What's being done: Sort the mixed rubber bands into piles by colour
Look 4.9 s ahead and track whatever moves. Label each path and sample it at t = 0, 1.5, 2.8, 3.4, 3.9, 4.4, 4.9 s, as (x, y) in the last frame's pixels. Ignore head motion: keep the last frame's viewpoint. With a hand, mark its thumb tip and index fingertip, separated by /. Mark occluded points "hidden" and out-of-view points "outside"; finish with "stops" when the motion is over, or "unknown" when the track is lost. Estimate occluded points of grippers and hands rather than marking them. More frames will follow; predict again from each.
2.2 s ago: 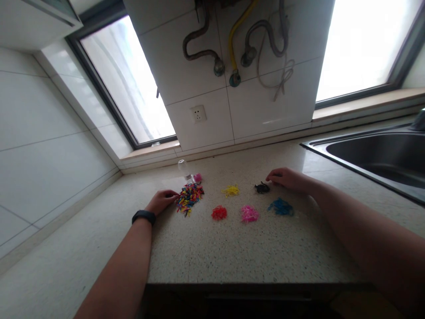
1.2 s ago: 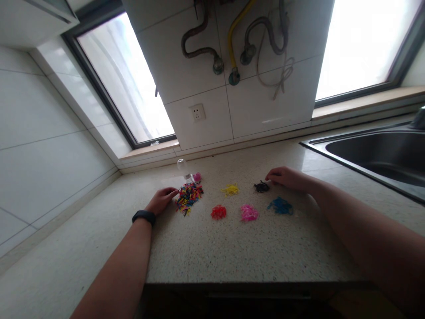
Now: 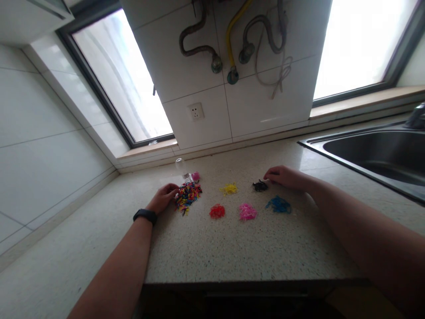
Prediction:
left hand: (180, 190)/(179, 190) (178, 187)/(178, 185) (184, 186)/(184, 184) (236, 207)/(236, 208) (238, 212)/(242, 209) (271, 270)/(273, 265) (291, 306)/(281, 289)

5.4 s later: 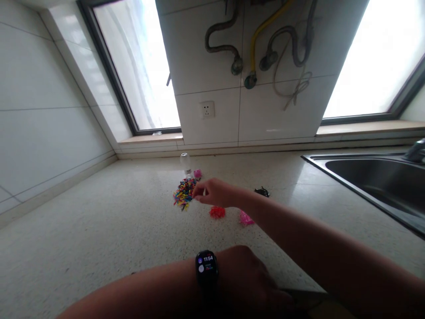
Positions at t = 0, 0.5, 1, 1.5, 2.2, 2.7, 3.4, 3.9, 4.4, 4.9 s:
black rubber band: hidden hidden (179, 203) (262, 186) (261, 188) hidden hidden hidden hidden hidden
left hand: outside/(278, 305) outside/(277, 311) outside/(284, 306) (280, 318)/(272, 303) (276, 315)/(274, 304) (271, 303)/(272, 298) (199, 194)/(196, 193) (199, 193)/(196, 195) (200, 193)/(195, 196) (201, 188)/(196, 190)
right hand: (199, 199)/(195, 199) (185, 210)/(185, 209) (183, 207)/(183, 206) (260, 177)/(260, 180) (261, 185)/(264, 189) (265, 182)/(264, 186) stops

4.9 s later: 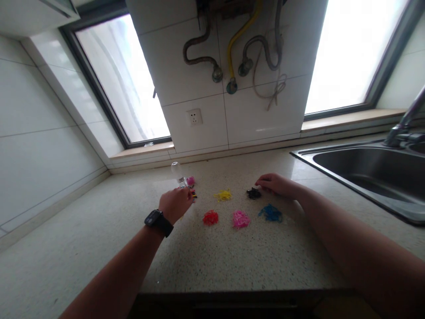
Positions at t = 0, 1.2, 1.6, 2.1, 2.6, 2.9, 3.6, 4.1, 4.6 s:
yellow rubber band: (195, 198) (220, 196) hidden hidden hidden hidden hidden hidden hidden
left hand: (192, 196)/(189, 198) (212, 202)/(218, 197) (203, 197)/(207, 202) (165, 190)/(170, 192) (167, 192)/(171, 194) stops
right hand: (256, 183)/(256, 187) (253, 186)/(254, 189) (254, 185)/(254, 188) (254, 185)/(255, 188) (250, 180)/(249, 181) (219, 179)/(219, 181) (190, 205)/(191, 201) (192, 204)/(193, 203) (242, 192)/(244, 193)

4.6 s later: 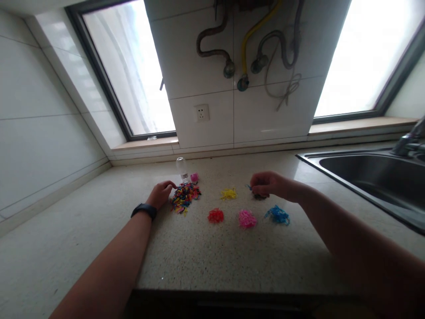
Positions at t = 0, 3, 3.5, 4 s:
blue rubber band: (250, 187) (283, 211) hidden hidden
right hand: (252, 192)/(253, 192) (285, 214)/(292, 208) (278, 206)/(293, 205) (275, 203)/(290, 203)

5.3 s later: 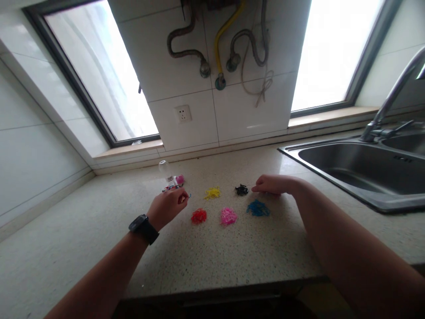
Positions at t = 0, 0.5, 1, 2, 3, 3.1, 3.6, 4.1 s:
blue rubber band: (189, 196) (236, 203) (254, 209) hidden hidden hidden hidden hidden
left hand: (187, 199)/(187, 199) (236, 205)/(234, 205) (253, 214)/(252, 213) (246, 291)/(255, 282) (244, 296)/(255, 285) (244, 297)/(254, 284) (249, 301)/(253, 282) (251, 301)/(252, 283)
right hand: (251, 191)/(263, 193) (250, 191)/(261, 193) (250, 192)/(260, 194) (251, 193)/(262, 195) (245, 199)/(253, 198) (240, 196)/(248, 196) (204, 197)/(205, 196) (183, 199)/(188, 196)

